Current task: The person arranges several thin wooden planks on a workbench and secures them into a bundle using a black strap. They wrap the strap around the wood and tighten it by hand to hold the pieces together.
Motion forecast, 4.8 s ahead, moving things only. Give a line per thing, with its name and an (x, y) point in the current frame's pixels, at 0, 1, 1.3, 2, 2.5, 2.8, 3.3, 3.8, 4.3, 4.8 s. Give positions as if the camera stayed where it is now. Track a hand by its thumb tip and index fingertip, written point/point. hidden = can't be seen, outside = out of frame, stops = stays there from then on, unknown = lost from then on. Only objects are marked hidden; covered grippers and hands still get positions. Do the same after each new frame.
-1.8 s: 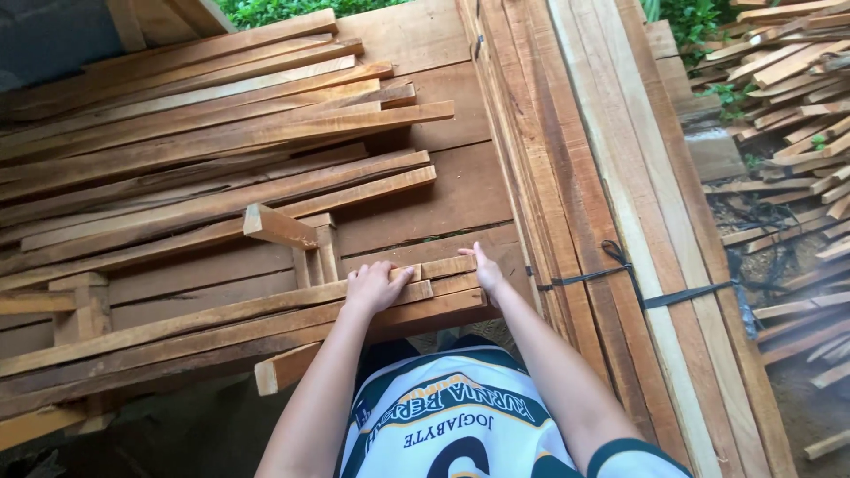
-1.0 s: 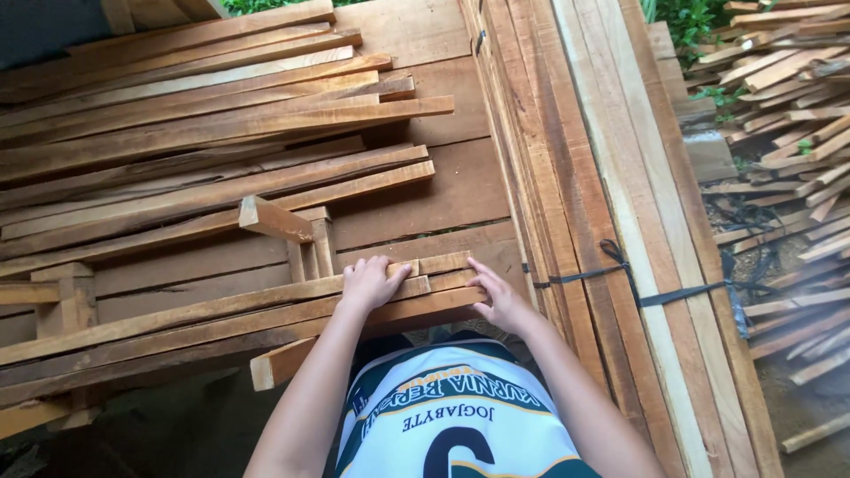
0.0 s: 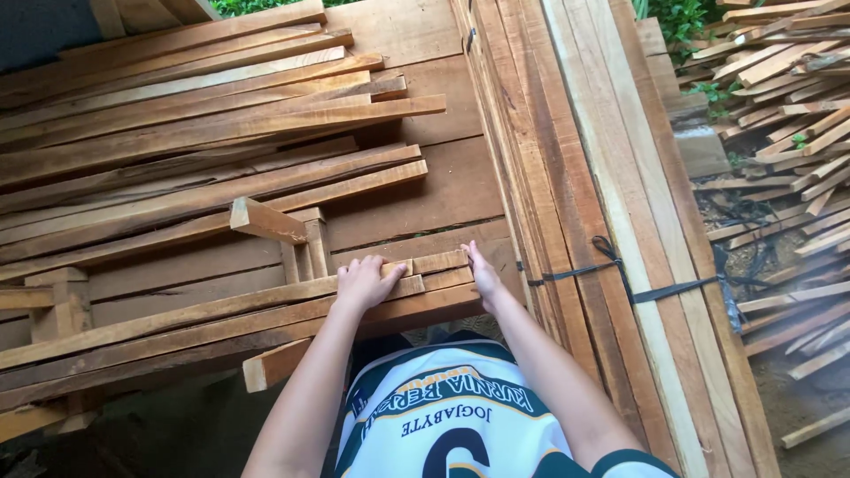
left hand: (401, 266)/(386, 268) (400, 265)/(386, 268) (399, 264)/(385, 266) (399, 264)/(386, 266) (399, 269)/(392, 260) (396, 274)/(391, 263) (394, 273)/(392, 267) (396, 274)/(392, 267) (398, 278)/(386, 263) (419, 283)/(397, 263)
right hand: (472, 238)/(461, 243) (415, 300)/(423, 273) (414, 296)/(417, 275) (480, 233)/(470, 232) (456, 236)/(457, 235) (441, 239)/(442, 234) (409, 272)/(410, 262) (405, 276)/(408, 260) (409, 278)/(410, 259) (465, 256)/(464, 251)

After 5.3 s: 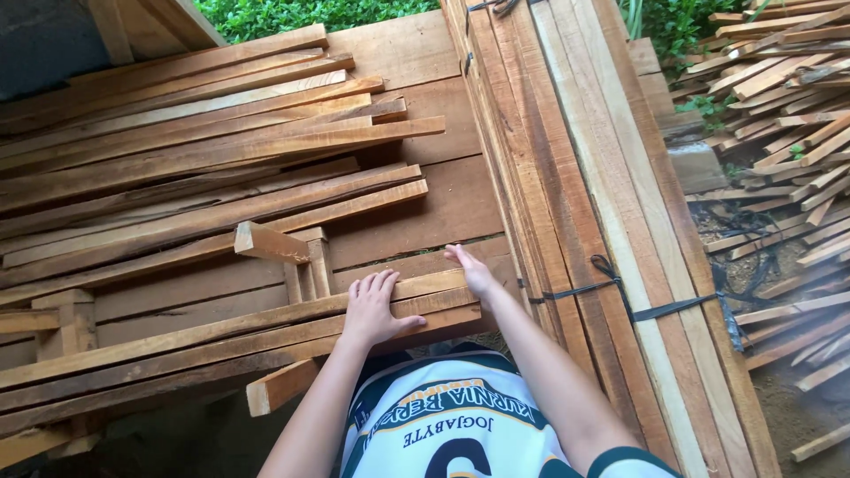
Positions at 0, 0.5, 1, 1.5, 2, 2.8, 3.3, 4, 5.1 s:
bundle of thin wooden planks: (179, 355) (184, 358) (179, 354) (173, 362) (168, 363) (160, 369) (134, 374) (121, 374) (160, 338)
left hand: (424, 320)/(399, 274) (426, 342)/(399, 269) (412, 339)/(403, 275) (415, 290)/(397, 270) (261, 306)/(244, 296) (207, 329)/(211, 336) (195, 380)/(167, 315) (113, 384)/(124, 376) (107, 350)/(141, 349)
right hand: (458, 246)/(446, 249) (469, 259)/(450, 259) (468, 263)/(449, 261) (462, 246)/(462, 237) (329, 310)/(337, 297) (300, 313)/(333, 303) (161, 343)/(223, 318) (189, 337)/(197, 334) (251, 312)/(281, 313)

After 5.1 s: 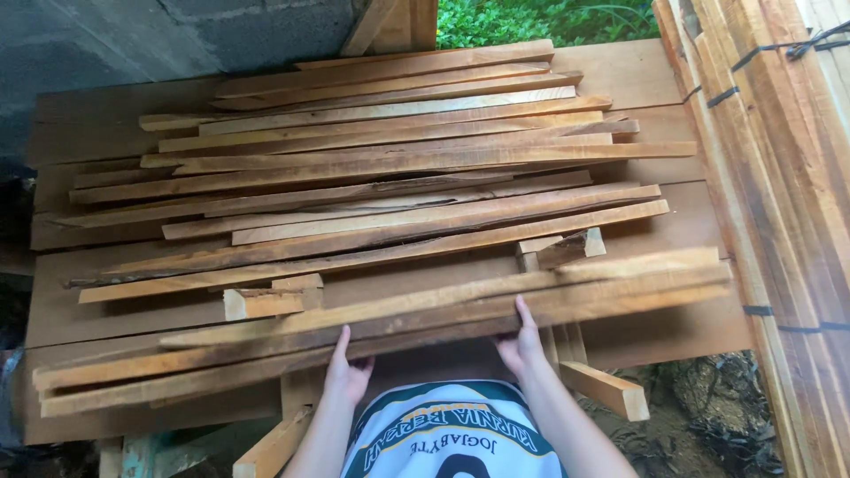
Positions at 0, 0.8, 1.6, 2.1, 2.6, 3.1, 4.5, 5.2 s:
bundle of thin wooden planks: (396, 323) (389, 322) (332, 356) (259, 353) (233, 350) (225, 348) (367, 334) (373, 324)
left hand: (343, 332)/(352, 334) (356, 324)/(356, 339) (123, 417)/(144, 407) (196, 355)/(222, 355) (195, 353)/(223, 360) (182, 368)/(220, 367) (394, 372)/(390, 293) (391, 348)/(397, 295)
right hand: (522, 301)/(509, 306) (501, 287)/(507, 309) (226, 361)/(227, 333) (183, 350)/(237, 339) (157, 353)/(209, 338) (149, 358)/(206, 340) (450, 352)/(443, 283) (451, 348)/(434, 285)

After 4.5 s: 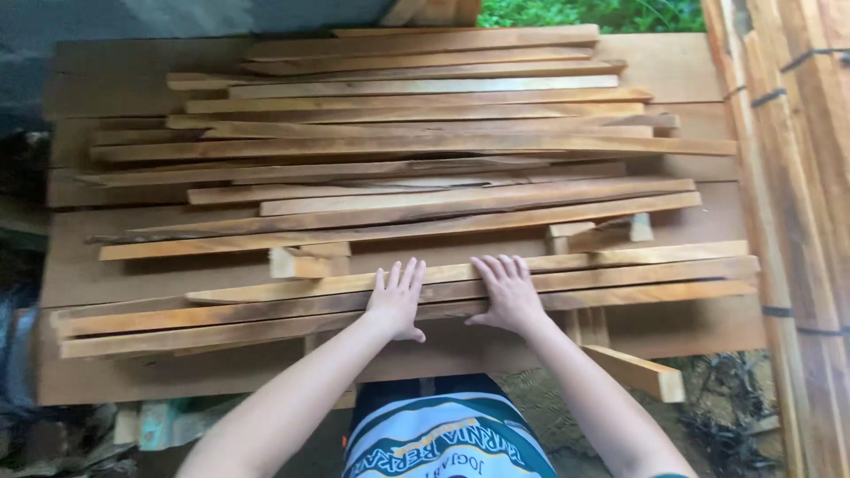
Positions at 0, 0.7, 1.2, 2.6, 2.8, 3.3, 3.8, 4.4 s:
bundle of thin wooden planks: (412, 297) (405, 299) (413, 297) (412, 289) (427, 295) (427, 301) (408, 305) (384, 280)
left hand: (421, 341)/(421, 263) (412, 320)/(424, 267) (414, 321)/(427, 272) (431, 319)/(424, 261) (397, 310)/(396, 286) (283, 338)/(263, 305) (264, 344)/(251, 313) (73, 373)/(73, 367)
right hand: (474, 327)/(473, 258) (475, 323)/(463, 260) (473, 314)/(460, 259) (424, 289)/(426, 259) (389, 286)/(381, 262) (331, 326)/(330, 290) (309, 330)/(321, 314) (41, 398)/(46, 366)

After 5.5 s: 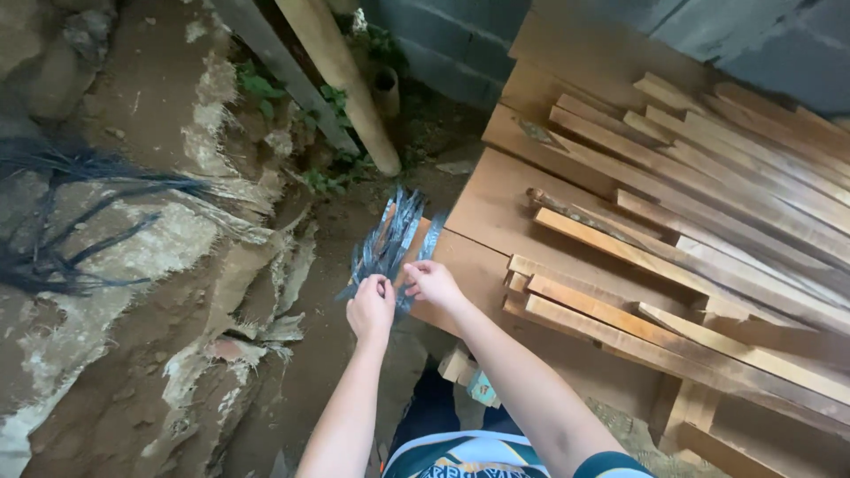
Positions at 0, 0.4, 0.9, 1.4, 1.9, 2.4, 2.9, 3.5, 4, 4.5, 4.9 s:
bundle of thin wooden planks: (750, 372) (750, 372) (750, 372) (755, 408) (745, 394) (749, 412) stops
black strap: (400, 283) (452, 276) (623, 288) (601, 335) (583, 374) (623, 409) (662, 411) (653, 364) (680, 321) (659, 324) (667, 336)
left hand: (388, 285)/(385, 285) (445, 332)/(444, 335) (537, 362)/(537, 365) (558, 357)/(567, 349) (562, 369)/(563, 357) (635, 414)/(638, 432) (699, 415)/(694, 418) (662, 372)/(667, 388) (720, 437)/(709, 451) (665, 318)/(650, 311) (693, 316)/(669, 321)
right hand: (408, 263)/(411, 268) (450, 244)/(442, 248) (625, 292)/(620, 283) (628, 291)/(619, 318) (638, 321)/(607, 309) (652, 323)/(650, 326) (681, 369)/(685, 374) (668, 371)/(663, 357) (655, 328)/(645, 324) (659, 343)/(656, 339) (652, 337)/(649, 338)

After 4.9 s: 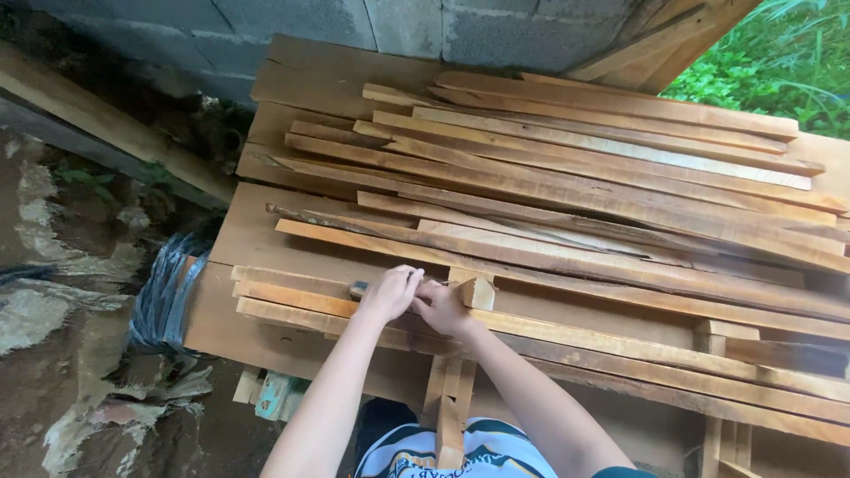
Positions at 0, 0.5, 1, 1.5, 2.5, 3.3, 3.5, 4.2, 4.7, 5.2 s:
black strap: (417, 297) (412, 295) (408, 303) (414, 294) (403, 323) (411, 270) (405, 274) (414, 308) stops
left hand: (419, 272)/(418, 282) (409, 304)/(409, 306) (414, 314)/(413, 313) (412, 309)/(415, 314) (409, 347)/(409, 347) (413, 282)/(417, 284) (408, 282)/(410, 284) (423, 275)/(420, 275) (415, 274)/(414, 276) (402, 301)/(399, 306)
right hand: (410, 301)/(409, 302) (410, 289)/(415, 303) (410, 290)/(412, 295) (418, 301)/(413, 294) (417, 279)/(416, 282) (414, 257)/(405, 261) (422, 283)/(408, 274) (410, 290)/(414, 293) (415, 289)/(416, 298) (414, 283)/(419, 297)

